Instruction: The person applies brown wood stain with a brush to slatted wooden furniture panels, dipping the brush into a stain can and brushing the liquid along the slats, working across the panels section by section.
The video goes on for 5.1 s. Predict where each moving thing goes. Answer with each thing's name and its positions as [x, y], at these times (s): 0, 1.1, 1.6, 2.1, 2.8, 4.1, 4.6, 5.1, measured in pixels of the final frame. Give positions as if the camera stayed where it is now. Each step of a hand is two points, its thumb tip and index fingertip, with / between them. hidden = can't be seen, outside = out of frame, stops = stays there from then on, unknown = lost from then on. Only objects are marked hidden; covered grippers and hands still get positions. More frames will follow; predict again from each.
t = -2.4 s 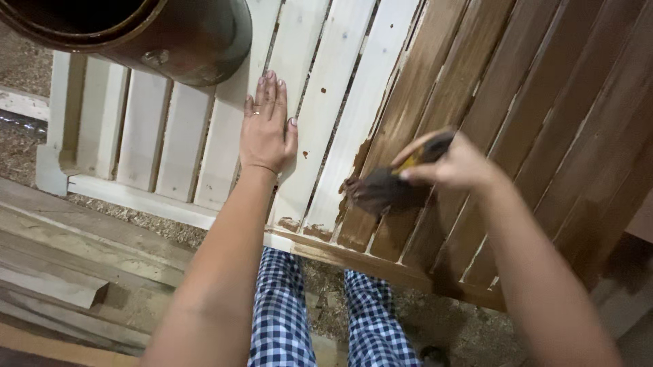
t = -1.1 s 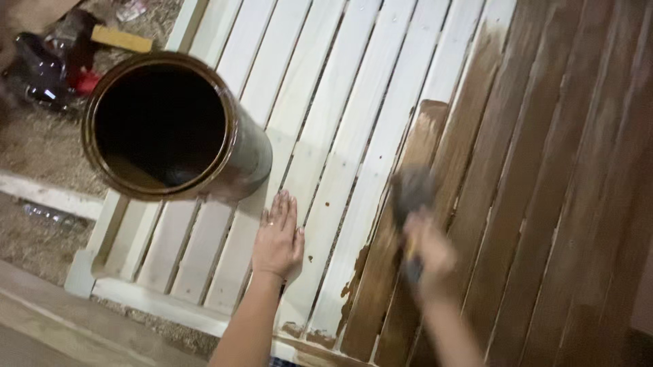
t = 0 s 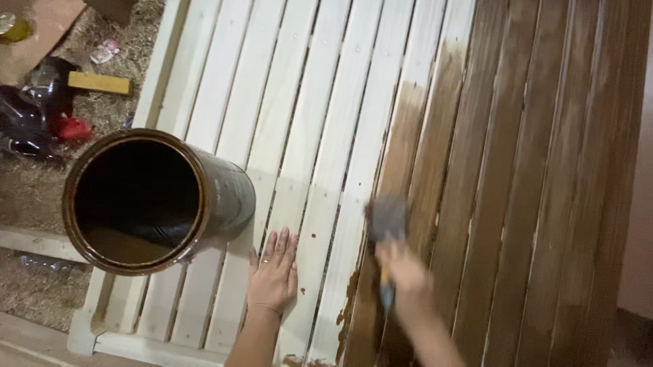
cloth-wrapped paintbrush with yellow and black handle: [387, 245] [367, 271] [346, 139] [158, 181] [305, 128] [400, 142] [364, 297] [361, 309]
left hand: [292, 266]/[292, 235] [299, 267]/[300, 233] [306, 261]/[306, 230] [311, 259]/[310, 228] [301, 257]/[293, 229] [265, 258]/[260, 227] stops
right hand: [382, 253]/[379, 248] [372, 275]/[365, 270] [339, 150]/[342, 134] [181, 192]/[169, 180] [307, 121]/[313, 110] [399, 146]/[402, 135] [364, 301]/[366, 291] [362, 322]/[361, 309]

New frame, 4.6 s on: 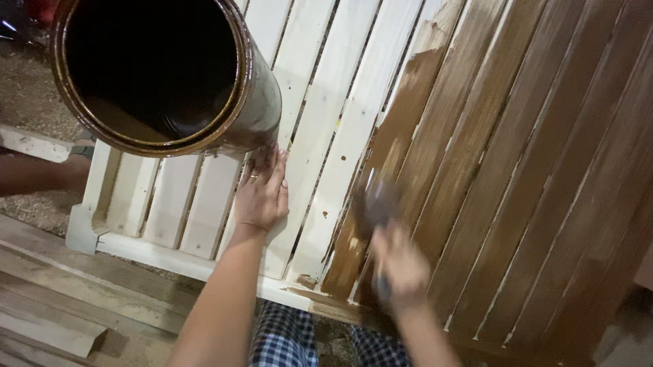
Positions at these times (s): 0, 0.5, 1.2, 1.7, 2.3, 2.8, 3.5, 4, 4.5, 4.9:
cloth-wrapped paintbrush with yellow and black handle: [380, 232] [381, 242] [472, 80] [357, 188] [353, 216] [336, 229] [317, 247] [356, 183] [379, 167] [349, 308]
right hand: [379, 237]/[382, 227] [380, 254]/[381, 242] [476, 78]/[488, 59] [354, 194]/[354, 182] [362, 215]/[363, 201] [337, 238]/[331, 227] [324, 253]/[324, 243] [363, 178]/[364, 173] [389, 180]/[389, 163] [362, 306]/[354, 294]

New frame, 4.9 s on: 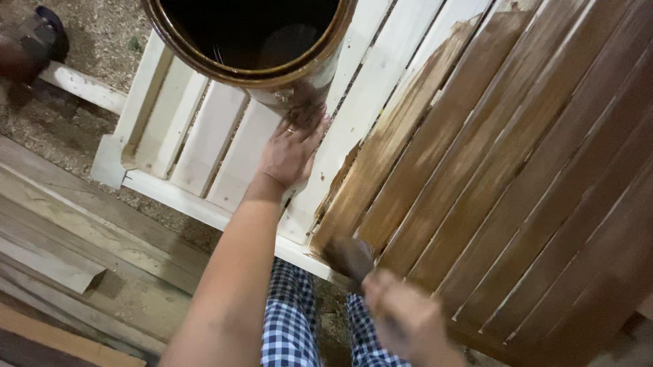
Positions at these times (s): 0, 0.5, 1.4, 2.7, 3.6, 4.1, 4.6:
cloth-wrapped paintbrush with yellow and black handle: [367, 283] [401, 269] [382, 184] [444, 102] [474, 21] [426, 100] [440, 96]
left hand: [310, 151]/[327, 116] [311, 149]/[327, 115] [313, 147]/[330, 116] [357, 85]/[372, 46] stops
right hand: [381, 283]/[374, 271] [403, 268]/[408, 261] [398, 198]/[383, 183] [460, 95]/[464, 97] [464, 47]/[474, 15] [435, 119]/[419, 103] [446, 96]/[449, 89]

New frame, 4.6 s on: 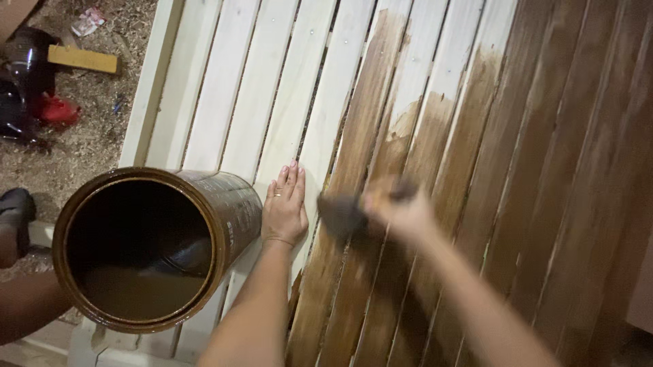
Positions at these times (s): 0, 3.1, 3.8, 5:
cloth-wrapped paintbrush with yellow and black handle: [365, 206] [375, 292] [419, 76] [444, 134]
right hand: [369, 206]/[372, 197] [391, 308]/[379, 290] [410, 93]/[406, 84] [441, 142]/[438, 134]

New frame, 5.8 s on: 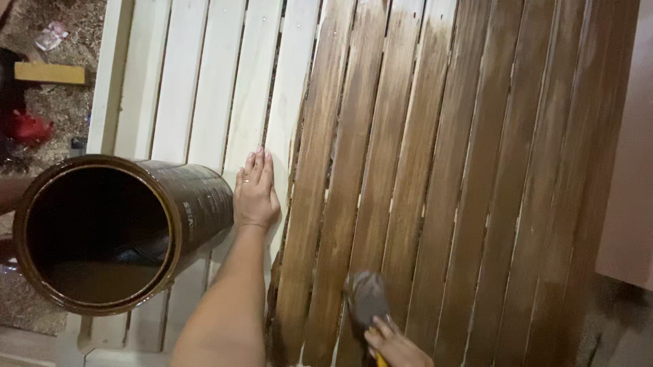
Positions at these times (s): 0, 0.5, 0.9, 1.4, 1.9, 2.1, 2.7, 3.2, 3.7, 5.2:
cloth-wrapped paintbrush with yellow and black handle: [373, 321] [345, 309] [374, 142] [391, 25] [380, 210] [375, 259] [369, 366] [360, 313] [410, 185] [420, 327]
left hand: [268, 184]/[267, 153] [270, 187]/[269, 153] [273, 189]/[271, 156] [271, 189]/[270, 157] [269, 177]/[267, 145] [268, 176]/[265, 144] [299, 308]/[289, 279] [297, 327]/[284, 302] [309, 319]/[293, 292] [261, 337]/[237, 310]
right hand: [371, 347]/[366, 331] [343, 309]/[337, 296] [374, 140]/[380, 125] [392, 32]/[392, 20] [379, 214]/[373, 207] [378, 277]/[371, 264] outside [365, 316]/[356, 302] [413, 196]/[408, 193] [424, 330]/[416, 315]

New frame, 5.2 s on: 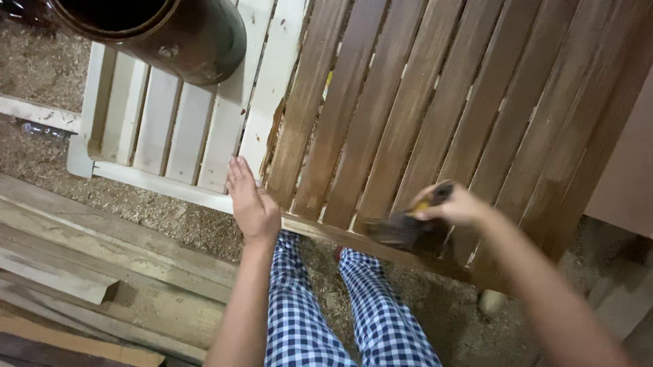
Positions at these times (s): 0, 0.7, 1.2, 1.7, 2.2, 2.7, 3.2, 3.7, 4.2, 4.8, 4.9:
cloth-wrapped paintbrush with yellow and black handle: [410, 216] [312, 190] [447, 126] [423, 156] [450, 46] [398, 149] [446, 11] outside [432, 60] outside [441, 81]
left hand: [257, 186]/[237, 155] [232, 182]/[213, 157] [303, 182]/[293, 152] [335, 146]/[328, 115] [329, 100]/[332, 57] [314, 48]/[305, 3] outside outside stops
right hand: [413, 217]/[408, 207] [318, 193]/[315, 184] [453, 127]/[450, 112] [417, 165]/[415, 155] [457, 30]/[447, 30] [387, 166]/[391, 151] [435, 34]/[441, 17] outside [431, 65]/[436, 57] outside [446, 89]/[453, 80]

